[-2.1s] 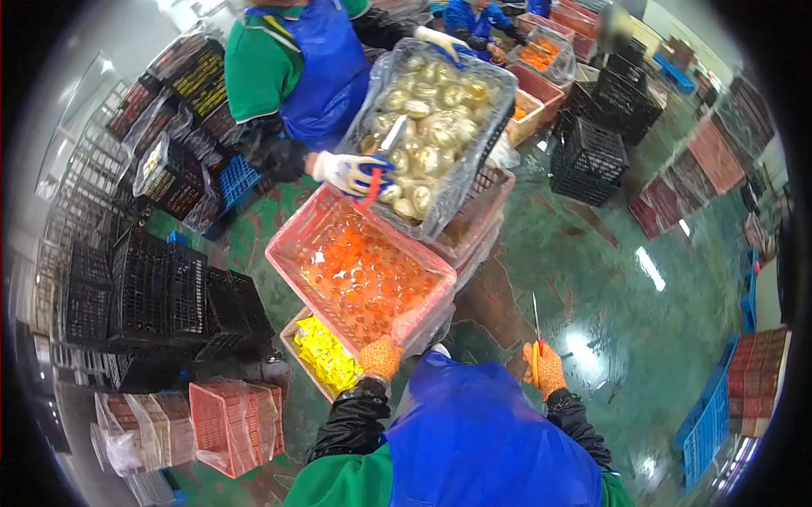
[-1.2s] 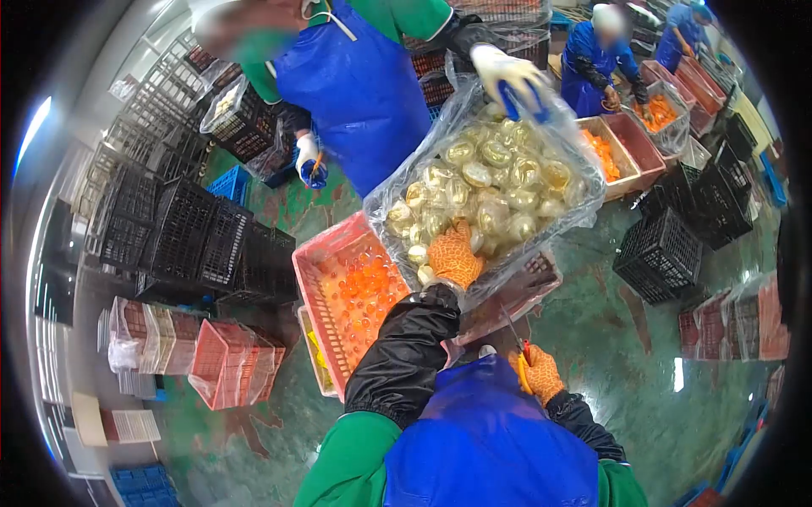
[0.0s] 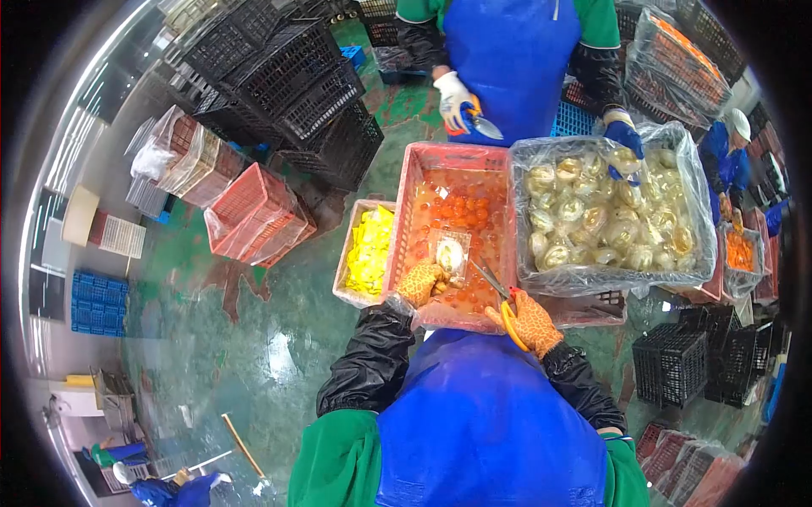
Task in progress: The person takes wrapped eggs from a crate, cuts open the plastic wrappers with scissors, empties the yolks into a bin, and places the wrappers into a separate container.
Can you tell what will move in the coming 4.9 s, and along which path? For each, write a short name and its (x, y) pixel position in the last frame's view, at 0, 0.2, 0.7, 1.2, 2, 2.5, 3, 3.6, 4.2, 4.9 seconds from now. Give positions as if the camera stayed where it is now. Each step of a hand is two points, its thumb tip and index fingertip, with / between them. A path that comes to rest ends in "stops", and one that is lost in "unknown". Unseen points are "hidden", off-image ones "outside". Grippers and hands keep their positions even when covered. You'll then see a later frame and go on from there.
scissors with orange and red handles: (504, 295) (494, 295) (484, 291) (474, 290) (474, 273) (483, 303) (506, 324) (554, 337) (556, 297) (517, 291)
egg in clear plastic wrapper: (450, 253) (465, 266) (458, 260) (444, 250) (434, 235) (350, 247) hidden hidden hidden hidden
egg in clear plastic wrapper: hidden hidden hidden hidden hidden hidden hidden (552, 254) (533, 252) (499, 251)
left hand: (443, 271)/(446, 274) (452, 283)/(458, 283) (441, 277)/(446, 271) (437, 244)/(449, 244) (436, 237)/(438, 235) (354, 254)/(354, 245) (535, 250)/(531, 229) (550, 262)/(535, 254) (517, 257)/(514, 249) (476, 256)/(471, 255)
right hand: (492, 310)/(514, 293) (483, 312)/(504, 289) (481, 304)/(493, 302) (467, 301)/(471, 308) (472, 282)/(491, 282) (471, 312)/(488, 324) (494, 331)/(514, 336) (540, 341)/(556, 346) (544, 301)/(563, 301) (503, 304)/(523, 296)

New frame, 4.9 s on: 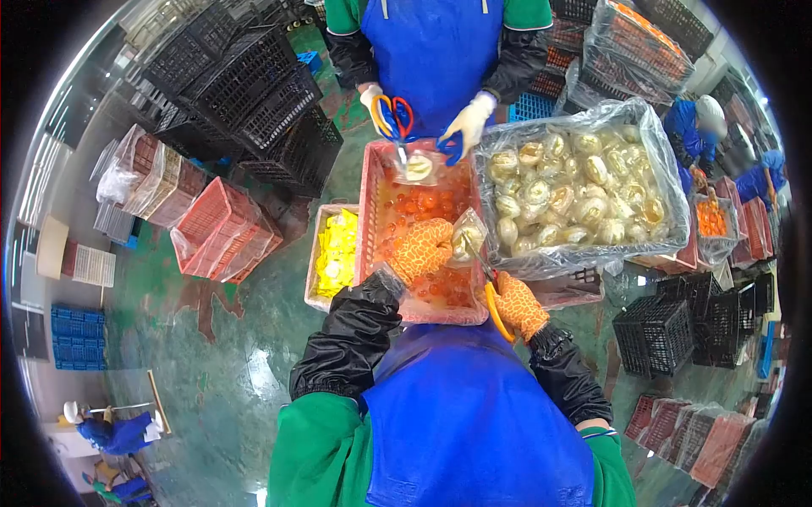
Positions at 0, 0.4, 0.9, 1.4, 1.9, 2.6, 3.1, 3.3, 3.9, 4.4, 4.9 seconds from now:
scissors with orange and red handles: (490, 278) (461, 270) (454, 271) (451, 268) (461, 292) (514, 322) (551, 291) (515, 284) (503, 281) (485, 278) (469, 274)
egg in clear plastic wrapper: (467, 238) (427, 229) (414, 229) (414, 228) (314, 226) hidden hidden hidden hidden hidden hidden
egg in clear plastic wrapper: hidden hidden hidden hidden hidden (509, 211) (501, 226) (493, 221) (491, 232) (472, 226) (452, 226)
left hand: (444, 245)/(439, 245) (424, 228)/(447, 233) (407, 226)/(413, 225) (410, 227)/(409, 228) (317, 235)/(316, 231) (523, 222)/(500, 218) (485, 221)/(484, 230) (484, 217)/(487, 226) (476, 230)/(475, 240) (457, 224)/(462, 234) (442, 213)/(454, 215)
right hand: (477, 292)/(497, 282) (455, 278)/(467, 283) (451, 279)/(463, 281) (447, 278)/(465, 278) (451, 302)/(471, 306) (508, 327)/(523, 329) (538, 289)/(529, 297) (506, 286)/(516, 292) (484, 294)/(503, 281) (468, 289)/(480, 291) (458, 303)/(453, 285)

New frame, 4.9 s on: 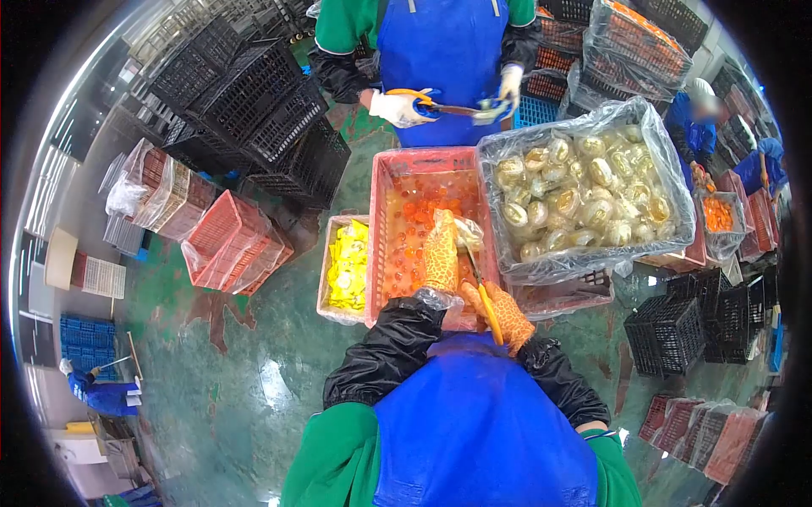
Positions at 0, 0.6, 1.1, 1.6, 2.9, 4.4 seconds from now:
scissors with orange and red handles: (480, 279) (481, 274) (482, 273) (470, 274) (491, 294) (514, 284)
left hand: (451, 219)/(463, 221) (446, 220)/(462, 226) (437, 230)/(449, 232) (436, 236)/(443, 229) (400, 219)/(392, 213) (484, 215)/(492, 197)
right hand: (470, 307)/(465, 290) (467, 295)/(475, 288) (476, 288)/(484, 286) (470, 277)/(473, 308) (480, 295)/(481, 320) (491, 302)/(508, 288)

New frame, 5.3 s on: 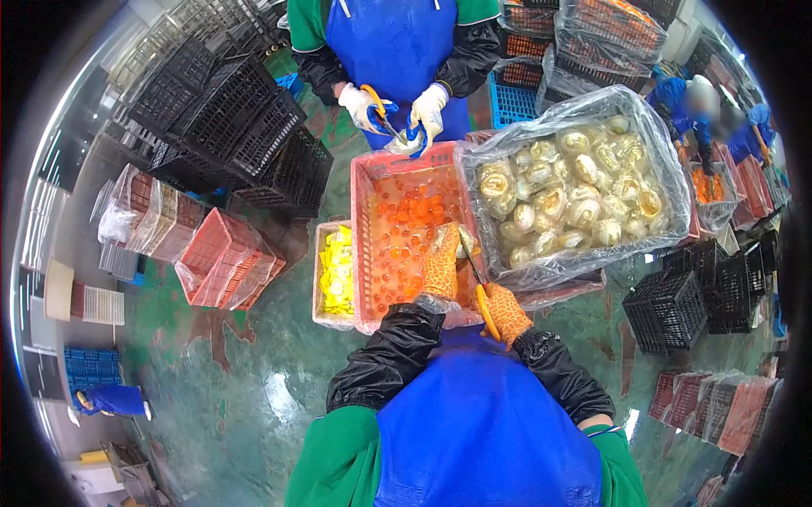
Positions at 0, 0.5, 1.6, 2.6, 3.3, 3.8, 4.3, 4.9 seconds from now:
scissors with orange and red handles: (480, 283) (469, 276) (460, 282) (509, 320) (571, 305) (542, 290) (523, 285) (491, 284)
egg in clear plastic wrapper: (459, 240) (428, 241) (368, 235) hidden hidden hidden hidden hidden
egg in clear plastic wrapper: hidden hidden hidden hidden (521, 211) (500, 231) (514, 247) (481, 241)
left hand: (449, 230)/(459, 229) (426, 236)/(423, 235) (361, 234)/(362, 231) (528, 243)/(519, 203) (518, 209)/(519, 196) (483, 225)/(489, 224) (497, 234)/(499, 235) (470, 231)/(483, 234)
right hand: (476, 292)/(477, 297) (470, 283)/(484, 282) (448, 294)/(477, 289) (499, 327)/(520, 329) (548, 310)/(564, 313) (518, 301)/(539, 295) (503, 294)/(521, 290) (479, 296)/(488, 295)

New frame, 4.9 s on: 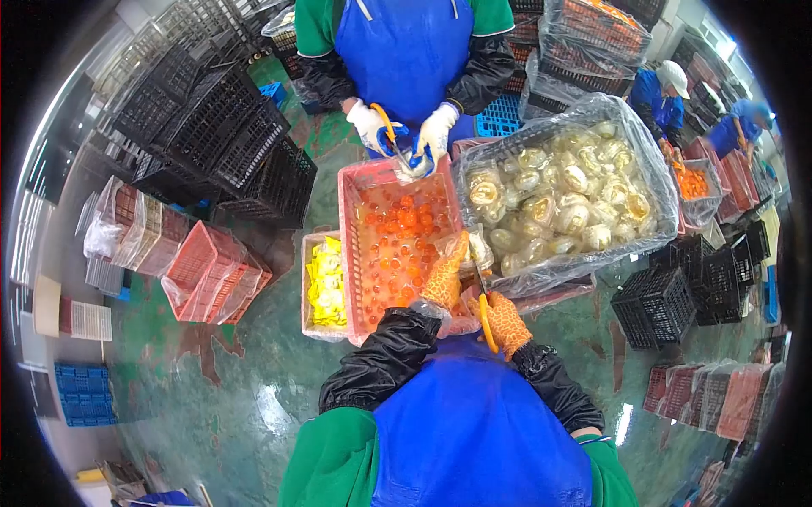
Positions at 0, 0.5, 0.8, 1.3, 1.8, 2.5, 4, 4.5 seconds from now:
scissors with orange and red handles: (483, 290) (457, 294) (452, 286) (445, 284) (463, 301) (537, 324) (512, 301) (469, 283)
egg in clear plastic wrapper: (473, 248) (421, 251) (413, 248) (402, 249) (304, 246) hidden hidden hidden
egg in clear plastic wrapper: hidden hidden hidden hidden hidden hidden (461, 233) (442, 242)
left hand: (462, 239)/(475, 241) (426, 245)/(425, 243) (413, 248)/(410, 242) (406, 248)/(399, 246) (309, 246)/(309, 244) (536, 246)/(522, 226) (450, 226)/(457, 216) (435, 242)/(452, 235)
right hand: (472, 303)/(480, 302) (455, 303)/(457, 309) (453, 294)/(469, 296) (443, 294)/(464, 292) (450, 312)/(478, 311) (520, 329)/(529, 336) (497, 314)/(519, 300) (459, 298)/(475, 290)

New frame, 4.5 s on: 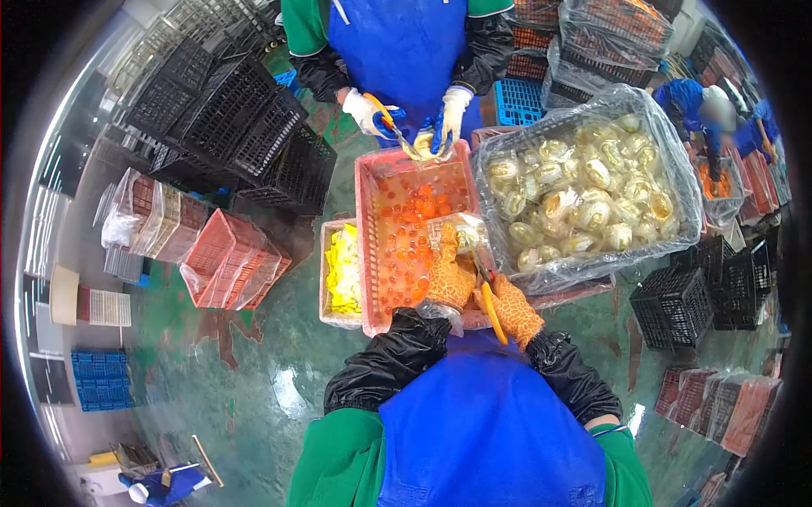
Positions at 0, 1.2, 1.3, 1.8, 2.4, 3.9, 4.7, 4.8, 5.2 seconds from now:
scissors with orange and red handles: (485, 279) (466, 275) (464, 275) (466, 273) (487, 298) (546, 274) (464, 280) (450, 279) (455, 282)
egg in clear plastic wrapper: (458, 236) (437, 242) (433, 243) (432, 238) (318, 236) hidden hidden hidden hidden
egg in clear plastic wrapper: hidden hidden hidden hidden hidden (540, 221) (430, 237) (411, 241) (386, 264)
left hand: (450, 235)/(469, 229) (420, 233)/(432, 231) (419, 233)/(433, 229) (432, 240)/(431, 238) (326, 240)/(324, 241) (532, 217)/(540, 202) (406, 238)/(428, 223) (391, 243)/(417, 227) (372, 257)/(383, 239)
right hand: (473, 294)/(490, 286) (449, 286)/(463, 296) (448, 289)/(462, 295) (453, 285)/(470, 300) (475, 308)/(483, 324) (534, 278)/(545, 279) (441, 293)/(461, 282) (433, 293)/(446, 290) (449, 296)/(450, 295)

